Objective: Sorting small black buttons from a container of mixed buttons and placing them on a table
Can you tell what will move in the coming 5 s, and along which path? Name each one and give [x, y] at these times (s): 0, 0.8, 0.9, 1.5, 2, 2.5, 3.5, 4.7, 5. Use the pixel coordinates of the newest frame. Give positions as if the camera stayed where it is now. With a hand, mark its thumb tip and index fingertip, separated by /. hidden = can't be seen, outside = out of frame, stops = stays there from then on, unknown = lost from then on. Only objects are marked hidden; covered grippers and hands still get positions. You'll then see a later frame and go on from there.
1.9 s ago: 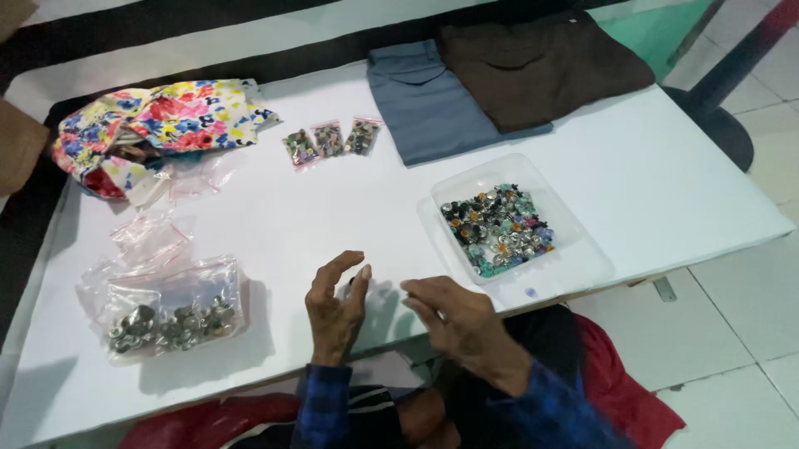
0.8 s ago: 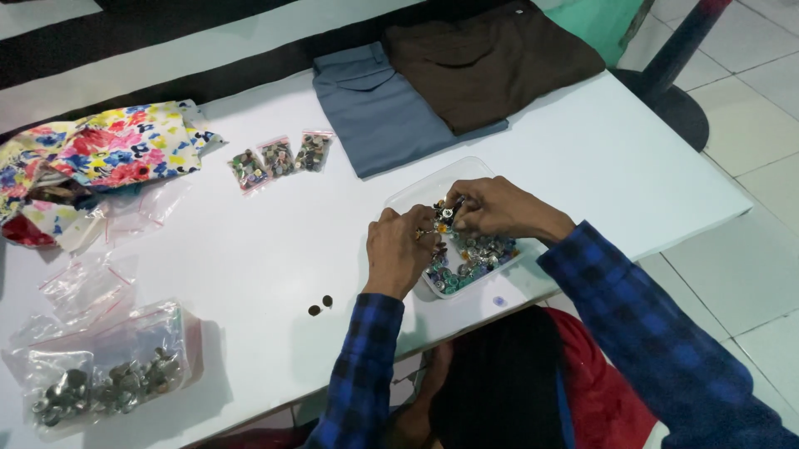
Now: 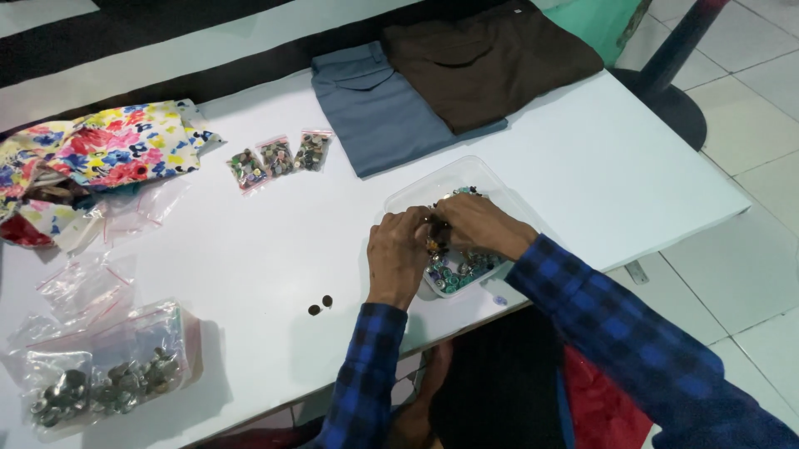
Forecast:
small black button: hidden [414, 216] [391, 233] [308, 333] [311, 326] [317, 321] stops
small black button: hidden [419, 210] [397, 227] [335, 323] [325, 313] stops
left hand: [423, 229]/[428, 217] [411, 223]/[411, 220] [386, 242]/[382, 239] [302, 342]/[295, 340] [304, 338]/[292, 324] [312, 333]/[300, 316] [308, 339]/[290, 320] [411, 231]/[421, 221] [410, 232]/[422, 224]
right hand: [450, 228]/[446, 222] [423, 211]/[411, 201] [397, 234]/[382, 224] [330, 330]/[323, 322] [320, 324]/[314, 307] [319, 324]/[311, 306] [325, 327]/[321, 291] [462, 214]/[452, 206] [455, 225]/[445, 223]

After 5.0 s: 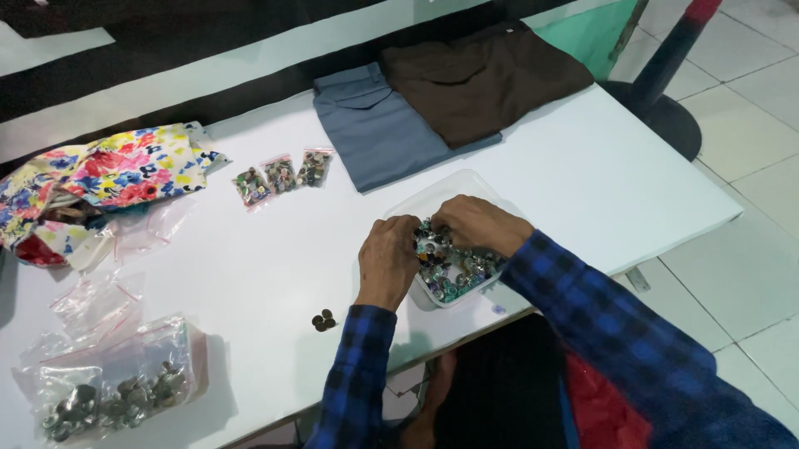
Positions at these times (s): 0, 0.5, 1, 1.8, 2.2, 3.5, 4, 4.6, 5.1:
left hand: [407, 239]/[418, 230] [428, 245]/[430, 228] [420, 245]/[426, 222] [429, 246]/[432, 230] [432, 243]/[435, 235] stops
right hand: [450, 231]/[441, 230] [435, 226]/[428, 243] [461, 244]/[456, 242] [456, 230]/[453, 235] [448, 238]/[440, 242] [443, 235]/[436, 229] [465, 249]/[467, 244] [453, 242]/[451, 242] [448, 232]/[439, 233]

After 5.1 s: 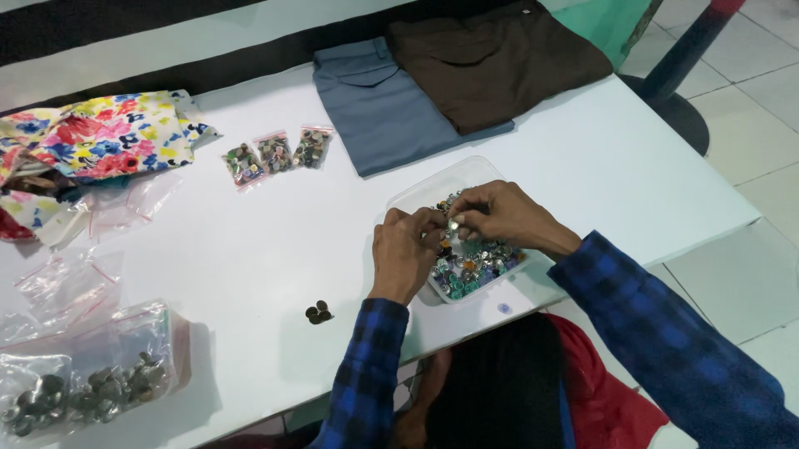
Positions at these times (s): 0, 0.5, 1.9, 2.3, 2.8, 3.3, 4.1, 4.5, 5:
small black button: hidden hidden hidden hidden [341, 334] [318, 329] stops
left hand: [437, 235]/[444, 226] [437, 233]/[443, 223] [431, 233]/[441, 223] [431, 232]/[441, 216] [307, 347]/[305, 346] [304, 344]/[296, 332] [302, 347]/[293, 329] [299, 349]/[292, 332] [312, 345]/[297, 327]
right hand: [457, 221]/[447, 222] [463, 259]/[471, 252] [468, 243]/[456, 228] [452, 228]/[442, 214] [344, 341]/[342, 329] [323, 334]/[319, 319] [323, 334]/[319, 307] [318, 337]/[313, 311] [323, 332]/[316, 301]

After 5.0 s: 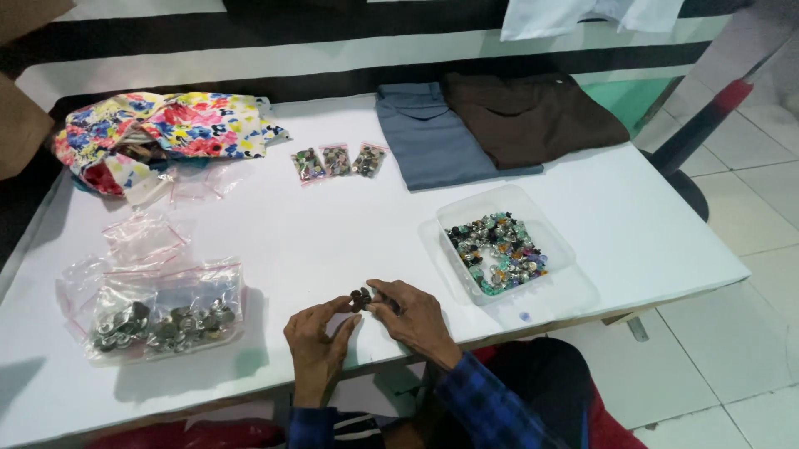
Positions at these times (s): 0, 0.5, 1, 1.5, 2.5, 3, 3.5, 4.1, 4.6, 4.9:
small black button: hidden hidden hidden hidden hidden hidden hidden [446, 237] [356, 331] [353, 321]
small black button: hidden hidden hidden hidden hidden hidden hidden [490, 238] [372, 325] [364, 318]
left hand: [359, 318]/[348, 300] [428, 292]/[421, 272] [481, 257]/[474, 250] [463, 249]/[465, 243] [467, 244]/[476, 241] [486, 242]/[486, 238] [477, 240]/[488, 238] [443, 244]/[437, 242] [353, 332]/[350, 329] [352, 330]/[342, 318]
right hand: [371, 307]/[369, 280] [467, 273]/[461, 261] [497, 255]/[486, 248] [498, 252]/[488, 254] [493, 258]/[489, 256] [500, 243]/[494, 241] [502, 262]/[492, 261] [496, 244]/[496, 232] [376, 329]/[376, 321] [366, 323]/[368, 316]

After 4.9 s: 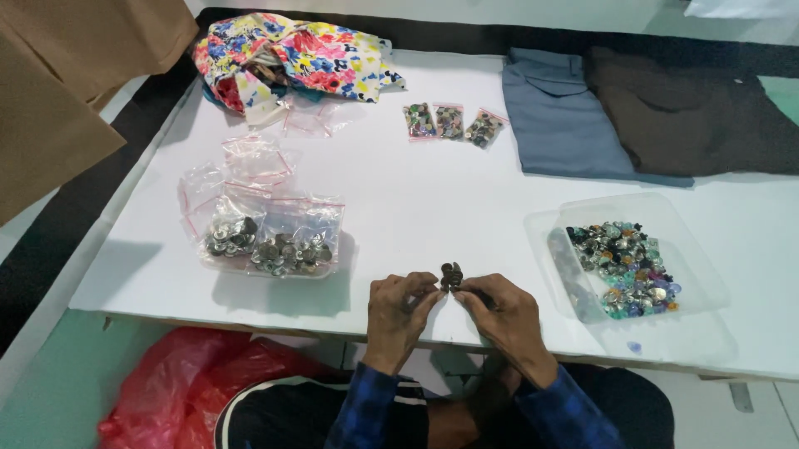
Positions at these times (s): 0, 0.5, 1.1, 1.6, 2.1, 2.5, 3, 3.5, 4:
small clear zip bag with red seal: [200, 193] [200, 193] [200, 193] [200, 193] [200, 193] [200, 193] [166, 174] [224, 127] [360, 157]
left hand: [442, 297]/[436, 282] [443, 290]/[437, 274] [444, 293]/[440, 278] [407, 317]/[400, 297] [174, 253]/[167, 240] [203, 231]/[200, 222] [130, 195]/[139, 197] [187, 150]/[197, 143] [330, 186]/[330, 175]
right hand: [458, 294]/[461, 287] [459, 296]/[462, 267] [460, 297]/[471, 251] [469, 284]/[483, 240] [322, 181]/[316, 170] [224, 125]/[249, 134] [251, 134]/[270, 136] [252, 140]/[235, 123] [394, 139]/[380, 122]

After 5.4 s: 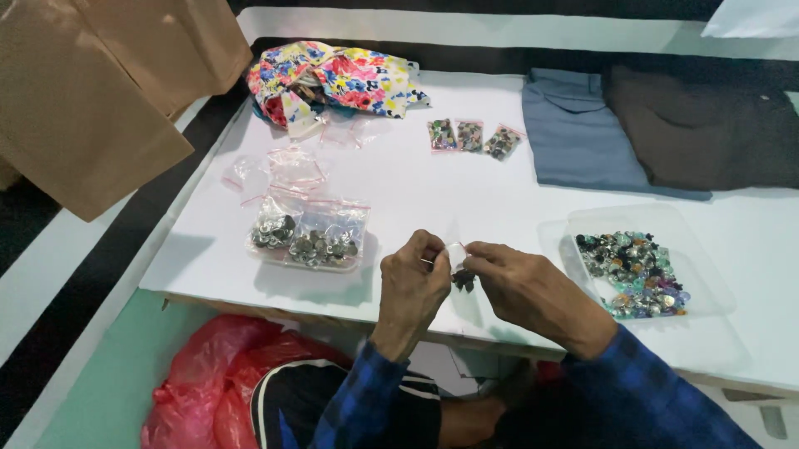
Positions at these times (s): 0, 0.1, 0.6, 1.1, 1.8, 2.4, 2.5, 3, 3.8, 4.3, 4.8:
small black button: hidden hidden hidden hidden [468, 267] [470, 269] [473, 267] [473, 266] [469, 241] [431, 275] [434, 274]
small clear zip bag with red seal: [453, 253] [451, 251] [472, 260] [454, 266] [420, 265] [426, 265] [426, 264] [432, 264] [443, 262] [434, 266] [436, 266]
left hand: [441, 254]/[442, 253] [442, 257]/[443, 257] [467, 284]/[485, 254] [438, 274]/[448, 270] [411, 268]/[420, 264] [415, 266]/[422, 261] [417, 265]/[423, 263] [425, 262]/[423, 262] [433, 263]/[433, 262] [425, 259]/[425, 261] [426, 259]/[425, 260]
right hand: [481, 268]/[462, 268] [476, 271]/[461, 267] [498, 275]/[482, 273] [474, 273]/[455, 268] [477, 267]/[470, 261] [481, 270]/[472, 265] [482, 267]/[477, 262] [479, 266]/[475, 261] [477, 248]/[466, 237] [475, 270]/[455, 269] [470, 271]/[462, 264]

